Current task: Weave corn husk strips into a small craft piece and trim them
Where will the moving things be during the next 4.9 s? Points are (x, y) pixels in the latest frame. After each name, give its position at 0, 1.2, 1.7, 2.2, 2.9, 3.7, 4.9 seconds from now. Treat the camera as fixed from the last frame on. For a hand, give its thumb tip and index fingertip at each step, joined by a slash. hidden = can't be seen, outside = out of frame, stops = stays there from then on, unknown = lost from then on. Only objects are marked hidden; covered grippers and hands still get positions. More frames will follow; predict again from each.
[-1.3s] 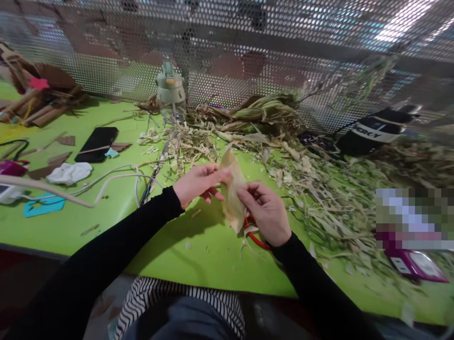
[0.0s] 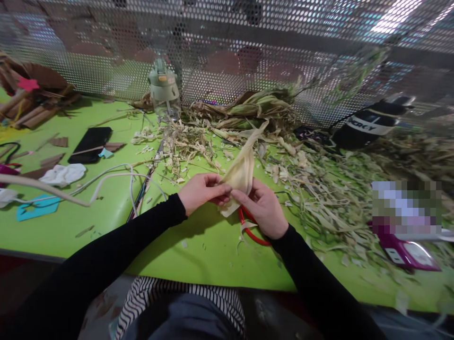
pale corn husk: (240, 174) (228, 179) (234, 184) (207, 166) (231, 173) (228, 177) (230, 180)
left hand: (231, 188)/(228, 187) (228, 192)/(225, 193) (224, 192)/(219, 193) (219, 175)/(219, 178) (220, 172)/(222, 179) (224, 176)/(224, 185) (226, 190)/(226, 190)
right hand: (232, 191)/(233, 186) (230, 194)/(230, 198) (228, 195)/(228, 201) (280, 173)/(266, 170) (233, 176)/(234, 185) (228, 184)/(228, 189) (227, 186)/(229, 191)

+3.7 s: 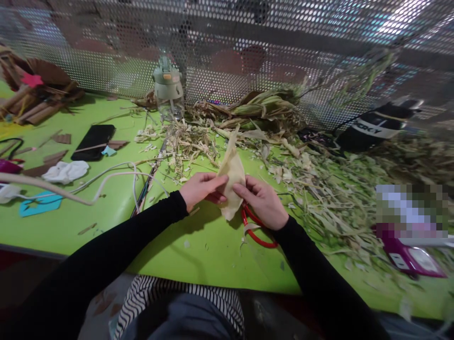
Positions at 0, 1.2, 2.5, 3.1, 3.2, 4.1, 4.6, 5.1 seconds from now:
pale corn husk: (232, 178) (234, 180) (225, 189) (230, 190) (229, 185) (218, 167) stops
left hand: (228, 177)/(228, 186) (230, 191)/(230, 191) (219, 178)/(221, 180) (229, 188)/(229, 193) (224, 180)/(226, 189) (217, 167)/(218, 173) stops
right hand: (232, 185)/(232, 189) (231, 187)/(232, 191) (245, 191)/(239, 190) (222, 193)/(225, 194) (221, 194)/(225, 195) (223, 191)/(226, 197) (220, 197)/(221, 197) (218, 198)/(220, 199)

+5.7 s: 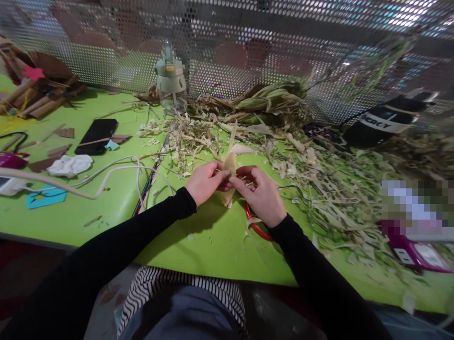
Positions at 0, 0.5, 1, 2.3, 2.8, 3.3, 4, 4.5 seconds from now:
pale corn husk: (230, 167) (236, 173) (237, 175) (236, 175) (235, 174) (230, 184) (235, 178) (232, 184)
left hand: (229, 172)/(228, 174) (232, 178)/(231, 176) (231, 183)/(232, 182) (228, 179)/(232, 179) (229, 179)/(228, 182) (234, 178)/(230, 181) (234, 188)/(233, 186) (234, 188)/(234, 186)
right hand: (231, 177)/(235, 173) (232, 181)/(233, 179) (234, 181)/(232, 182) (237, 177)/(235, 178) (234, 181)/(235, 184) unknown

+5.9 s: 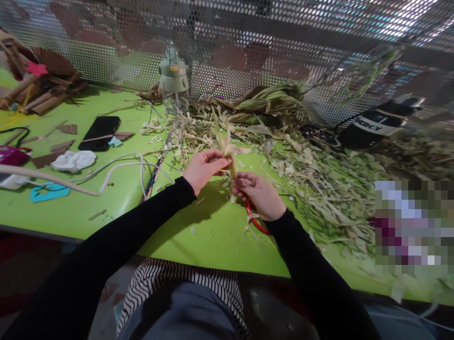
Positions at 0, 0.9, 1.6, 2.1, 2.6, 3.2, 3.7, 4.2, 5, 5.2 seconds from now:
pale corn husk: (230, 159) (226, 205) (254, 173) (262, 176) (265, 178) (241, 153) (223, 135) (174, 83) (94, 50) (110, 60)
left hand: (231, 160)/(227, 162) (248, 181)/(246, 189) (251, 185)/(253, 196) (246, 189)/(250, 207) (250, 196)/(248, 211) (234, 180)/(230, 188) (226, 168)/(223, 174) (189, 124)/(184, 130) (136, 100)/(130, 106) (146, 107)/(140, 112)
right hand: (229, 179)/(231, 179) (257, 182)/(255, 186) (261, 155)/(260, 164) (279, 152)/(275, 161) (276, 153)/(276, 163) (307, 151)/(294, 158) (290, 188)/(292, 194) (299, 152)/(290, 160) (178, 158)/(179, 155) (188, 172)/(189, 175)

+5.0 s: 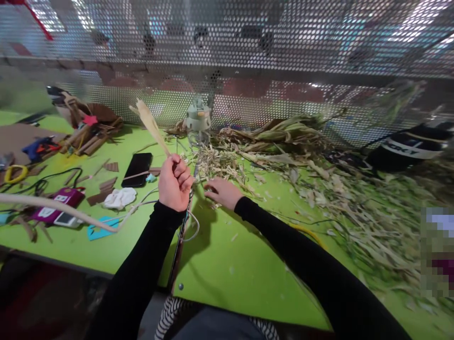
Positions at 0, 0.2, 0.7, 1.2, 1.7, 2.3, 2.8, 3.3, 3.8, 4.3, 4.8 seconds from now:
pale corn husk: (152, 126) (162, 130) (164, 131) (168, 132) (194, 137) (256, 150) (269, 172) (253, 167) (260, 178) (254, 188) (270, 210)
left hand: (178, 155)/(175, 162) (185, 159)/(182, 166) (186, 158)/(182, 166) (186, 160)/(185, 165) (204, 166)/(203, 172) (246, 183)/(248, 192) (245, 186)/(245, 196) (241, 183)/(243, 193) (243, 191)/(241, 201) (249, 199)/(248, 207) (260, 211)/(251, 219)
right hand: (205, 192)/(205, 188) (216, 208)/(217, 210) (237, 165)/(235, 161) (211, 184)/(214, 183) (235, 171)/(238, 172) (267, 196)/(262, 198) (254, 195)/(254, 198) (249, 198)/(251, 207) (248, 198)/(250, 204) (255, 191)/(254, 197) (271, 199)/(270, 206)

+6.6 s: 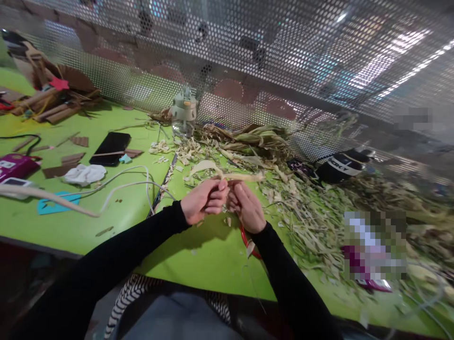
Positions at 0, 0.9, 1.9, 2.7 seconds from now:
pale corn husk: (223, 176) (223, 183) (213, 181) (213, 183)
left hand: (225, 184)/(219, 189) (218, 192)/(213, 197) (220, 185)/(228, 187) (220, 188)/(225, 193)
right hand: (234, 185)/(223, 185) (228, 194)/(226, 195) (218, 195)/(217, 198) (219, 201)/(217, 209)

